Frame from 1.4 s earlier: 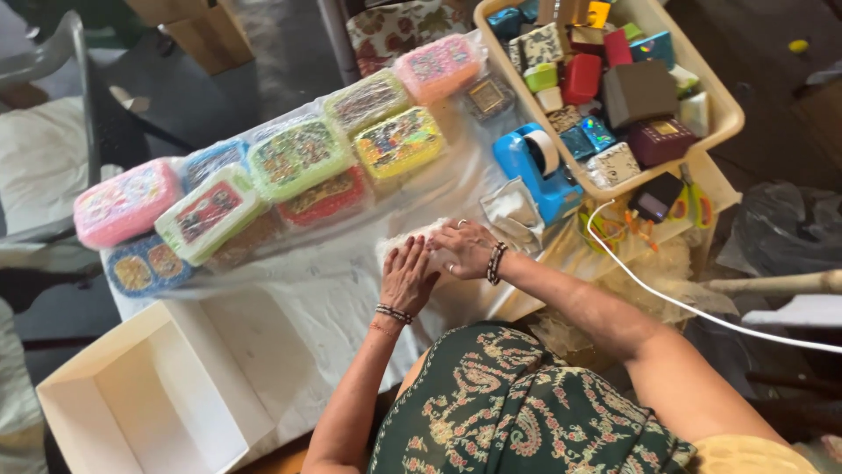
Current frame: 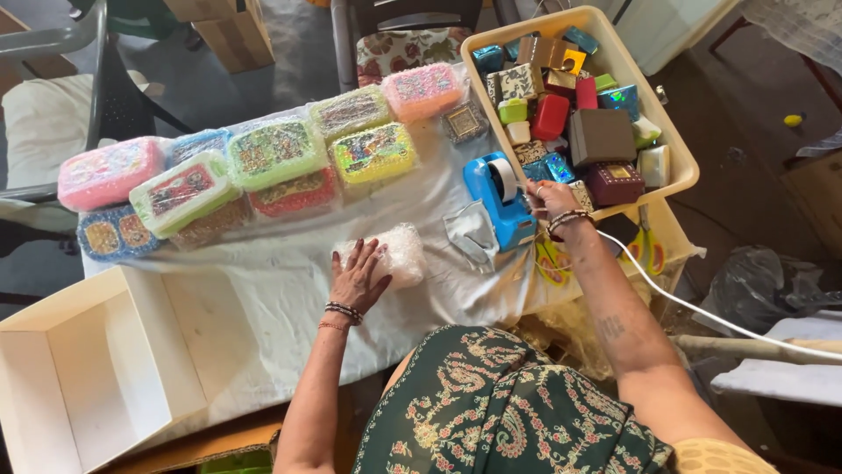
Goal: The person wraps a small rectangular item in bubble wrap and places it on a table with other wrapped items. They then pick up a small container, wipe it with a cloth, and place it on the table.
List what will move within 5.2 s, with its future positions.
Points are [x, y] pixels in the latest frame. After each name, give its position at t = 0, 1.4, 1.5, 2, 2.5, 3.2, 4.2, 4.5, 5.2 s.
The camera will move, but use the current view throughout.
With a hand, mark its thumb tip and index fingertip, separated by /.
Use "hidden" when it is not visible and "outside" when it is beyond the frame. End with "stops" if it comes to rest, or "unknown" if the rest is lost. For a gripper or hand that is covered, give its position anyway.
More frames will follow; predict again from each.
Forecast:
left hand: [389, 279]/[383, 247] [396, 280]/[388, 249] [397, 280]/[388, 248] [398, 279]/[389, 251] [396, 281]/[387, 252] [390, 285]/[384, 249] [399, 285]/[382, 250] [403, 286]/[382, 250] [397, 296]/[381, 245]
right hand: [528, 183]/[529, 190] [447, 238]/[445, 242] [411, 230]/[412, 236] [393, 254]/[399, 260] [404, 249]/[408, 257] [401, 276]/[406, 286] [387, 269]/[378, 251] [394, 255]/[390, 237] [414, 229]/[420, 217]

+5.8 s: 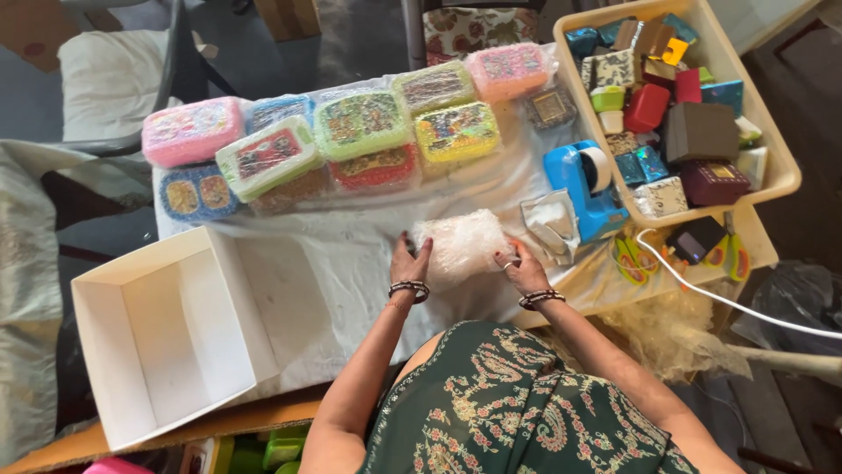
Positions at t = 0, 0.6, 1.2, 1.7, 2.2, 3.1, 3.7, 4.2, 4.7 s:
bubble-wrapped cream lunch box: [462, 246] [341, 249] [314, 234] [320, 236] [293, 237] [286, 240] stops
open white cardboard box: [171, 333] [171, 333] [171, 333] [171, 333] [171, 333] [171, 333] [165, 341] [359, 259] [570, 311]
left hand: [432, 240]/[407, 230] [341, 256]/[300, 249] [375, 270]/[348, 223] [318, 244]/[298, 254] [292, 245]/[284, 261] [302, 251]/[259, 250] [246, 329]/[230, 321] [341, 347]/[323, 322] [506, 320]/[513, 293]
right hand: [494, 256]/[507, 237] [483, 259]/[483, 248] [496, 270]/[492, 266] [495, 271]/[494, 268] [496, 272]/[495, 270] [493, 270]/[492, 268] [496, 267]/[494, 265] [534, 253]/[529, 227] [619, 319]/[622, 316]

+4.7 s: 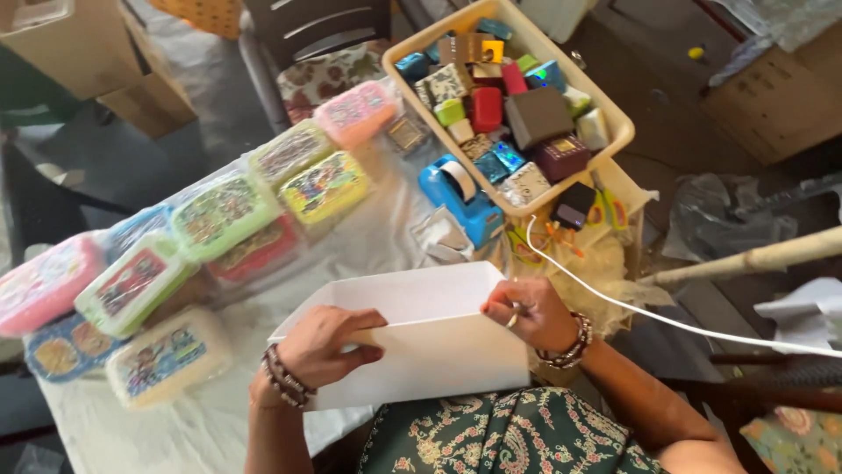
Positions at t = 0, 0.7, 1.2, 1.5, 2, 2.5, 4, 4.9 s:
open white cardboard box: [405, 332] [636, 339] [734, 267] [706, 251] [735, 200] outside outside outside
left hand: [379, 353]/[380, 324] [398, 281]/[393, 259] [393, 301]/[381, 266] [401, 300]/[386, 267] [412, 291]/[392, 266] [416, 289]/[396, 266] [429, 286]/[406, 265] [427, 284]/[404, 262]
right hand: [488, 308]/[493, 302] [689, 323]/[697, 335] [779, 249]/[802, 273] [766, 231]/[776, 254] [776, 183]/[780, 201] [662, 14]/[667, 20] [448, 60]/[444, 36] [506, 45]/outside

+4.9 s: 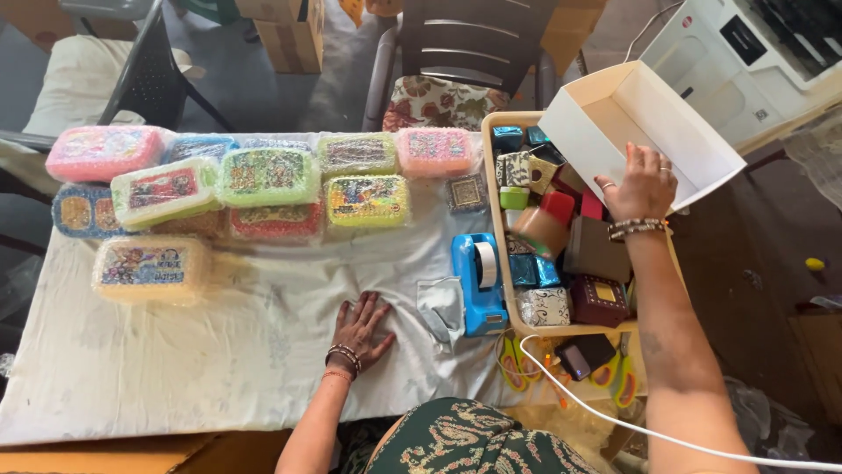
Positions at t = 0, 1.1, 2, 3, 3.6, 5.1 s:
open white cardboard box: [638, 138] [593, 124] [566, 143] stops
left hand: [392, 336]/[386, 303] [391, 336]/[387, 301] [377, 392]/[383, 359] outside outside unknown
right hand: [596, 178]/[631, 144] [601, 201]/[610, 193] [416, 372]/[423, 352] [379, 352]/[383, 322] [380, 353]/[383, 322] [385, 346]/[390, 319]

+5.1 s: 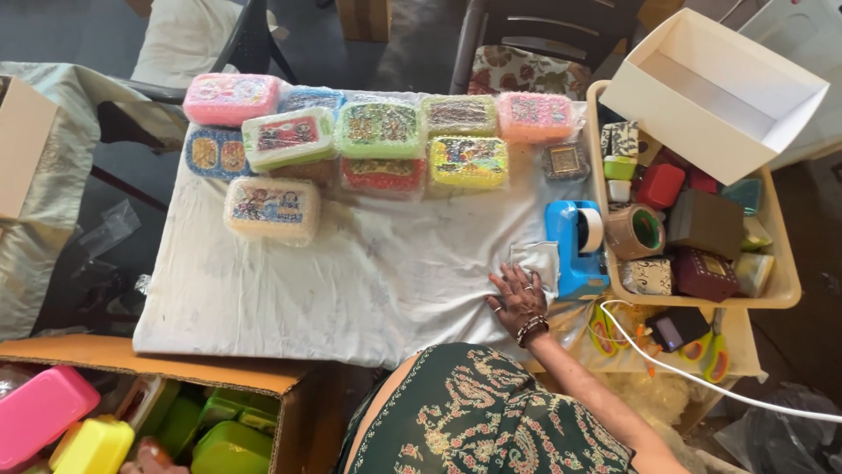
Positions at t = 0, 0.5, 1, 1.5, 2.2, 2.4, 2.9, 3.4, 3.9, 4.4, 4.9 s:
small orange container with white cartoon lid: hidden hidden hidden [390, 246] [448, 251] stops
pale grey wiping cloth: [535, 265] [535, 265] [535, 265] [535, 265] [535, 265] [535, 265] [535, 265] [535, 265] [530, 270] [528, 268] [514, 269]
right hand: [488, 298]/[492, 274] [490, 298]/[493, 274] [490, 296]/[494, 273] [489, 297]/[494, 273] [489, 312]/[490, 281] [498, 355]/[493, 326] [505, 359]/[498, 334] [518, 328]/[520, 315] [531, 283]/[539, 259] [527, 281]/[531, 264] [508, 288]/[513, 271]

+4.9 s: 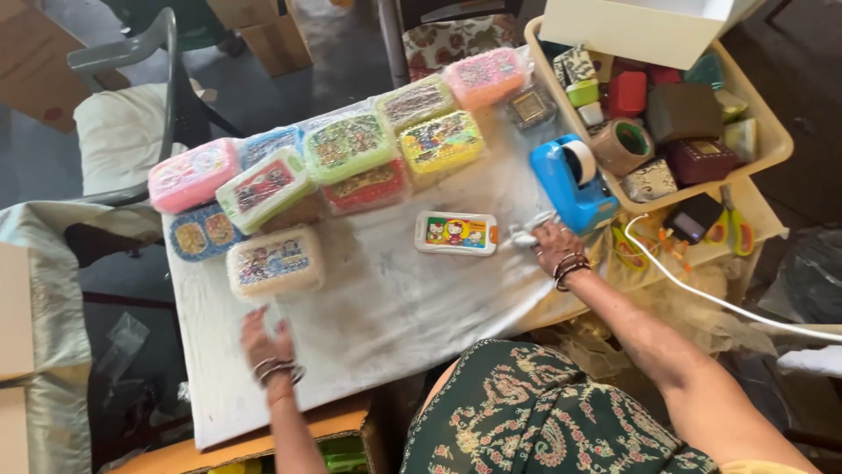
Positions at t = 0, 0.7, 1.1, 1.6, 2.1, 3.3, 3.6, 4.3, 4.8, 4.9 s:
small orange container with white cartoon lid: [457, 233] [464, 235] [477, 244] [490, 235] [488, 238] [486, 235] [483, 243] stops
pale grey wiping cloth: [534, 230] [536, 261] [547, 257] [552, 260] [506, 226] [459, 232] [477, 213] [468, 225] [512, 189] [495, 205]
left hand: [283, 323]/[265, 307] [465, 264]/[441, 211] [484, 276]/[449, 237] [499, 264]/[459, 226] [495, 272]/[454, 237] [477, 272]/[449, 243] [483, 272]/[449, 240] [478, 270]/[446, 243] [482, 261]/[446, 241] [480, 257]/[445, 239]
right hand: [536, 250]/[534, 233] [543, 283]/[538, 264] [550, 280]/[547, 262] [559, 277]/[555, 263] [502, 234]/[507, 224] [471, 251]/[458, 235] [478, 245]/[466, 221] [474, 255]/[462, 227] [514, 208]/[511, 191] [500, 224]/[494, 207]

